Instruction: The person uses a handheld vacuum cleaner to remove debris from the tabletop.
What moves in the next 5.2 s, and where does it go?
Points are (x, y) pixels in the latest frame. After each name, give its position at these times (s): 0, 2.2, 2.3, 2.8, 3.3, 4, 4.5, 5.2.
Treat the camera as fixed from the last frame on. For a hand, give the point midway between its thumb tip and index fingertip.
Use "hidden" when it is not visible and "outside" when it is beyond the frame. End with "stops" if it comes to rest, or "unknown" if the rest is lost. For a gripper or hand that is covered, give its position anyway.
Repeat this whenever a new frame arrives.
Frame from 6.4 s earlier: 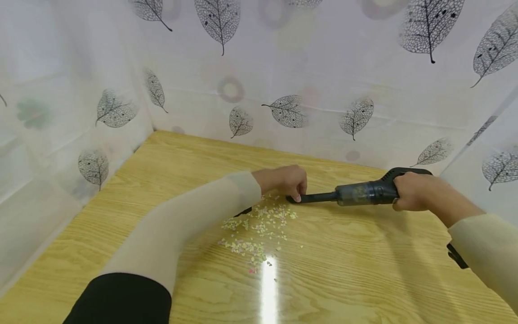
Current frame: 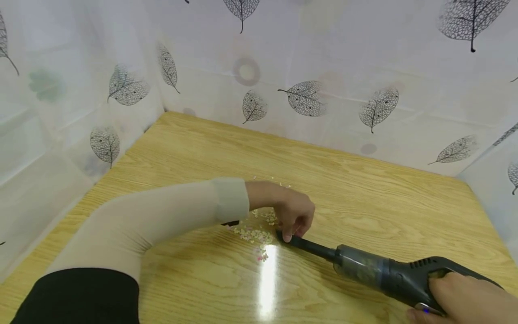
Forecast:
black handheld vacuum cleaner: (387, 275) (383, 278) (380, 275) (374, 272) (369, 269) (360, 262) (357, 264) (347, 257)
left hand: (291, 241) (286, 243) (285, 241) (280, 240) (276, 239) (268, 237) (264, 240) (258, 233)

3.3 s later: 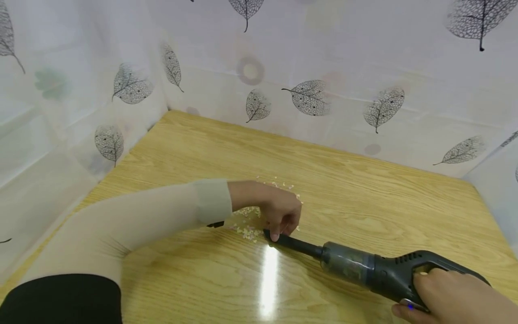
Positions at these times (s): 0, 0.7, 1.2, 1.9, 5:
black handheld vacuum cleaner: (373, 271) (364, 263) (361, 265) (350, 258) (408, 256)
left hand: (279, 239) (271, 237) (267, 240) (261, 233) (309, 232)
right hand: (407, 309) (397, 299) (393, 301) (380, 291) unknown

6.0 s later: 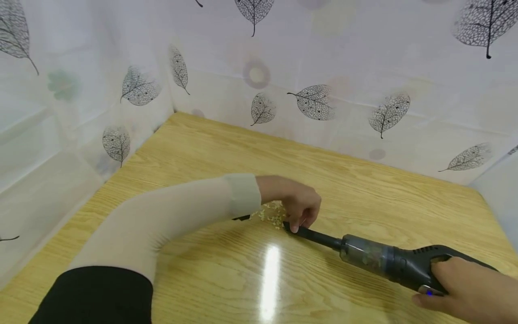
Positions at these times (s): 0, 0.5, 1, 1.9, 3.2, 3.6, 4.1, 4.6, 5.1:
black handheld vacuum cleaner: (392, 262) (385, 258) (379, 257) (368, 250) (349, 245) (346, 242) (338, 243) (339, 236) (327, 238)
left hand: (299, 231) (295, 228) (291, 226) (281, 221) (266, 217) (264, 216) (259, 216) (258, 213) (248, 214)
right hand: (423, 298) (416, 295) (409, 293) (393, 285) (376, 278) (372, 277) (367, 274) (363, 270) (355, 270)

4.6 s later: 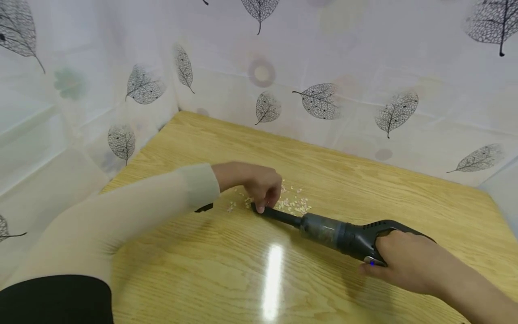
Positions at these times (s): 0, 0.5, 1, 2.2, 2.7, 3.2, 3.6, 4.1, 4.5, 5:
black handheld vacuum cleaner: (344, 238) (332, 239) (326, 233) (378, 236) (433, 255) (413, 252) (404, 249) (395, 249) (387, 242) (385, 243)
left hand: (262, 213) (252, 213) (248, 208) (285, 215) (329, 224) (317, 221) (310, 219) (304, 217) (300, 214) (299, 213)
right hand: (369, 273) (360, 272) (351, 267) (410, 267) unknown

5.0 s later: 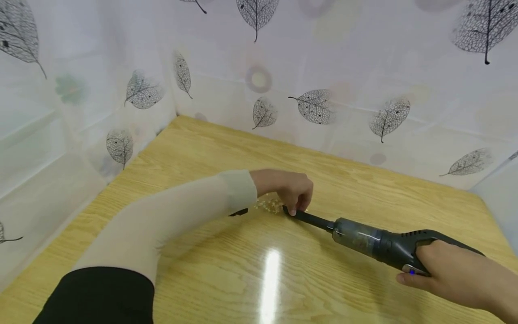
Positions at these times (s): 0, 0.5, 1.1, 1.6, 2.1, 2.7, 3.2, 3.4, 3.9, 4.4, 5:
black handheld vacuum cleaner: (380, 244) (372, 241) (362, 237) (356, 235) (351, 234) (351, 233) (349, 230) (350, 230) (343, 228) (336, 224) (324, 222)
left hand: (295, 215) (291, 212) (284, 209) (278, 209) (272, 206) (270, 204) (270, 200) (271, 201) (268, 201) (261, 200) (250, 199)
right hand: (404, 280) (396, 276) (388, 271) (380, 270) (376, 269) (374, 266) (373, 263) (373, 263) (368, 263) (360, 261) (348, 256)

